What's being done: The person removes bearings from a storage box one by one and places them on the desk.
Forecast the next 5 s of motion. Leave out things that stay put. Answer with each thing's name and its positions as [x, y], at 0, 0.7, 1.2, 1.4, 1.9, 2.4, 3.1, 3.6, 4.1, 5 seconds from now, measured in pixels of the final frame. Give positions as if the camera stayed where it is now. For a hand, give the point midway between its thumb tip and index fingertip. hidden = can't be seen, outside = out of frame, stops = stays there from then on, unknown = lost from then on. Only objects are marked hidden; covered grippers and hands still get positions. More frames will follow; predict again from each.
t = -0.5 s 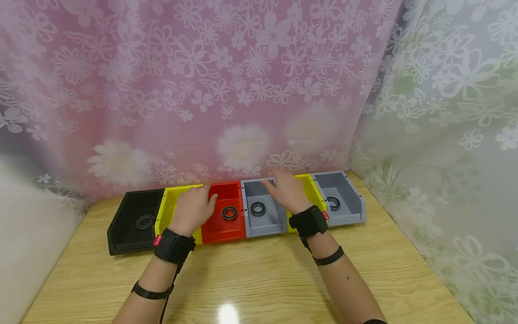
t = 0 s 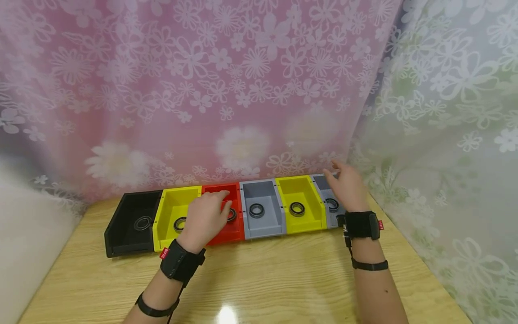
left hand: [235, 199] [272, 199] [305, 183] [312, 182] [337, 184] [346, 202] [349, 215] stops
right hand: [331, 165] [364, 192] [360, 201] [359, 208] stops

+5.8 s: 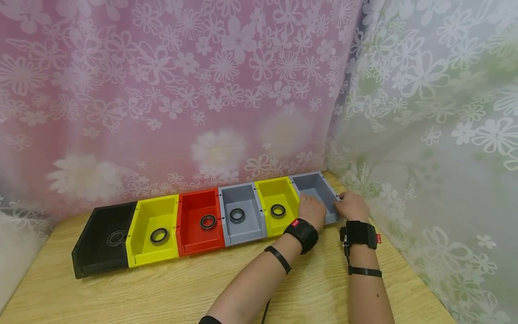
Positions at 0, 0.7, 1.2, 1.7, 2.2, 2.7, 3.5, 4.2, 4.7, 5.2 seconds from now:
black and silver ring bearing: hidden hidden hidden hidden hidden [328, 257] [336, 259] [341, 262] [341, 262] [333, 261]
left hand: [323, 212] [327, 210] [334, 209] [335, 234] [327, 251] [328, 259] [336, 264] [341, 265] [340, 266] [329, 246]

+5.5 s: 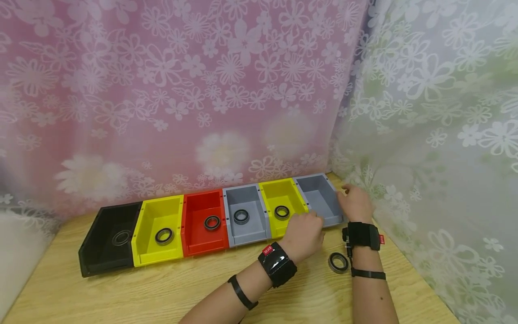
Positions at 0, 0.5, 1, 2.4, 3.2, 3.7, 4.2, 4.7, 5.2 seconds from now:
black and silver ring bearing: [282, 212] [282, 212] [282, 212] hidden hidden hidden hidden [296, 208] [295, 219]
left hand: [323, 231] [309, 204] [292, 193] [288, 218] [288, 216] [286, 217] [287, 213] [299, 209] [299, 219]
right hand: [343, 189] [323, 187] [306, 196] [307, 207] stops

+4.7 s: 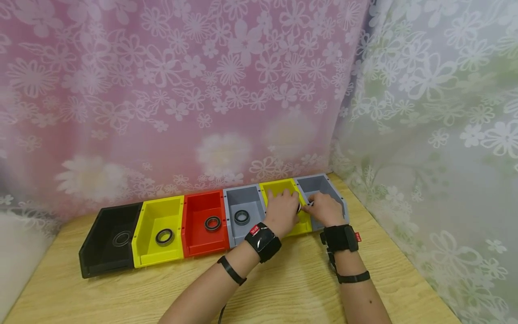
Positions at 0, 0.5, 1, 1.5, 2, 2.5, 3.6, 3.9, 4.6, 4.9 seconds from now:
black and silver ring bearing: [297, 209] [296, 220] [298, 240] [304, 259] [308, 269] [308, 272] [301, 274] stops
left hand: [300, 210] [300, 219] [303, 240] [308, 260] [312, 271] [312, 275] [302, 239] [284, 216] [256, 179] [248, 168]
right hand: [307, 207] [308, 206] [308, 206] [308, 205] [307, 205] [307, 205] [308, 197] [305, 191] [269, 199] [264, 205]

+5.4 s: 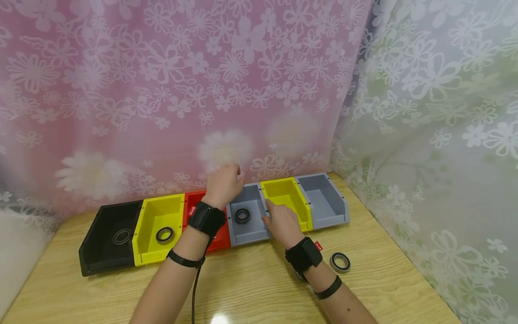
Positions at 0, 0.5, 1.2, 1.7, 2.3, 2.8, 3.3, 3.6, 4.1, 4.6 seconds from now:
black and silver ring bearing: [242, 215] [242, 215] [246, 216] hidden hidden [252, 210] [255, 215] [257, 230] [262, 265] [266, 286]
left hand: [246, 177] [248, 198] [249, 214] [249, 216] [250, 217] [254, 211] [262, 216] [264, 234] [269, 268] [272, 289]

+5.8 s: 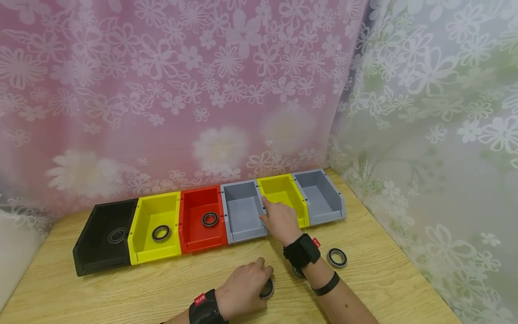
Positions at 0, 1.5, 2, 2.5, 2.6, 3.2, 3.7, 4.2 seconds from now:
left hand: [271, 291] [219, 185] [202, 182] [195, 183] [195, 184] [199, 184] [205, 189] [213, 205]
right hand: [264, 206] [264, 206] [263, 205] [233, 199] [228, 202] [224, 216] [227, 226] [227, 226]

